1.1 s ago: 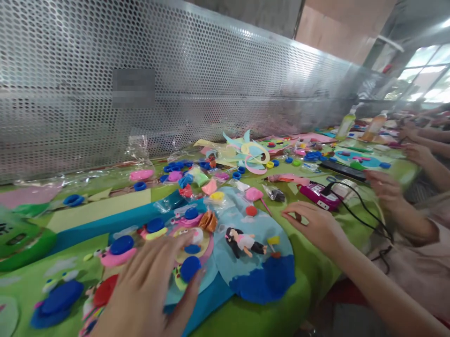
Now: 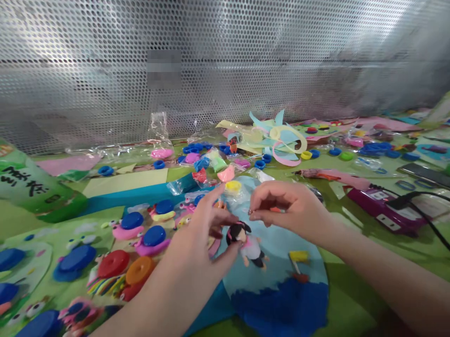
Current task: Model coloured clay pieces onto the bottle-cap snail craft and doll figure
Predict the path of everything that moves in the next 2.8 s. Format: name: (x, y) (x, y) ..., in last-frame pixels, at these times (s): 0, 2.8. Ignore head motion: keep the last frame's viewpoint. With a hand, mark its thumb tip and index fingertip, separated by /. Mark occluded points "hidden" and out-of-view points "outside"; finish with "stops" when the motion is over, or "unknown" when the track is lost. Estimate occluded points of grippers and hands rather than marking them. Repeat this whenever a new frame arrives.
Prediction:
clay girl doll with black hair: (247, 245) (232, 280)
left hand: (237, 233)/(227, 189) (223, 279)/(191, 221)
right hand: (249, 215)/(255, 214) (260, 270)/(235, 213)

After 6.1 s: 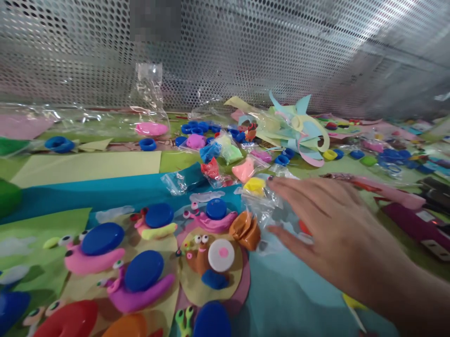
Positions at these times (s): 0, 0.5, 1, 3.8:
brown clay in clear plastic bag: (247, 229) (253, 250) hidden hidden
right hand: (275, 218)/(272, 187) (273, 215)/(264, 212) unknown

